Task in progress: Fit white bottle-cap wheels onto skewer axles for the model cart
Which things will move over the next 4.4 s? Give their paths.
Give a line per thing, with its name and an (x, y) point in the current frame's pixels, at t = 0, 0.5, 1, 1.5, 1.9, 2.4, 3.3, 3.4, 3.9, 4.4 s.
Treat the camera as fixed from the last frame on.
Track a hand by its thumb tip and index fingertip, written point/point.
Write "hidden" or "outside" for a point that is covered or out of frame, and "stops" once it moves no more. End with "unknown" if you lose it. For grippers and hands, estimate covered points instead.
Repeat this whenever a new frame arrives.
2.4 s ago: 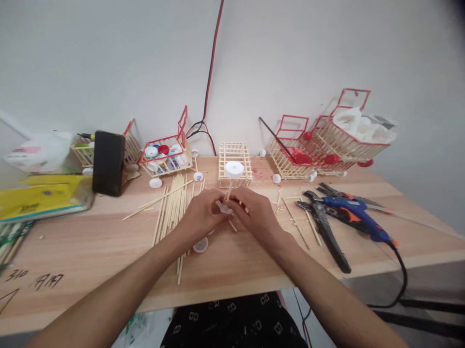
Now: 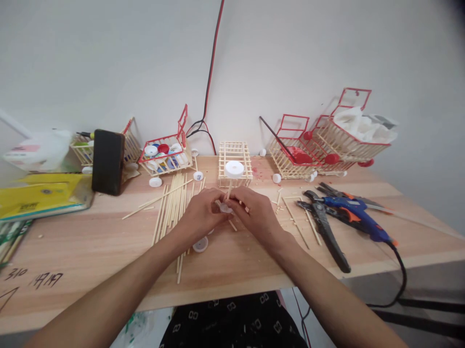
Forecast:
wooden skewer axle with white cap wheel: (231, 184) (231, 184) (231, 184) (231, 185) (231, 185) (232, 182) (221, 170) (221, 172) (221, 176) (227, 176)
white bottle cap: (225, 207) (225, 207) (226, 208) (225, 208) (225, 208) (225, 205) (213, 193) (213, 196) stops
left hand: (231, 213)/(229, 207) (231, 212)/(229, 208) (231, 212)/(228, 207) (232, 213)/(229, 207) (231, 213)/(230, 207) (229, 210)/(232, 206) (216, 199)/(219, 195) (215, 202)/(220, 195) (214, 203)/(215, 190) (214, 203)/(215, 190)
right hand: (230, 201)/(229, 207) (230, 201)/(229, 207) (230, 201)/(229, 207) (229, 201)/(228, 206) (229, 201)/(229, 207) (228, 198)/(229, 206) (216, 187)/(221, 195) (216, 189)/(220, 197) (214, 192)/(211, 193) (216, 191)/(216, 196)

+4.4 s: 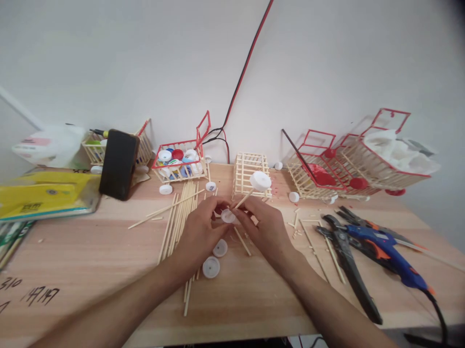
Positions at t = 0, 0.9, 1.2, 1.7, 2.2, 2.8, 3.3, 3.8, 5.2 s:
left hand: (231, 222)/(232, 208) (226, 221)/(232, 201) (228, 221)/(234, 202) (228, 220)/(231, 196) (226, 218)/(228, 194) (226, 219)/(228, 209) (230, 220)/(232, 212) (229, 222)/(234, 213) (229, 226)/(233, 215)
right hand: (235, 211)/(234, 216) (235, 212)/(231, 212) (234, 212)/(228, 212) (237, 210)/(230, 206) (236, 209)/(230, 208) (236, 209)/(231, 209) (234, 210)/(232, 214) (235, 212)/(233, 218) (234, 214)/(234, 219)

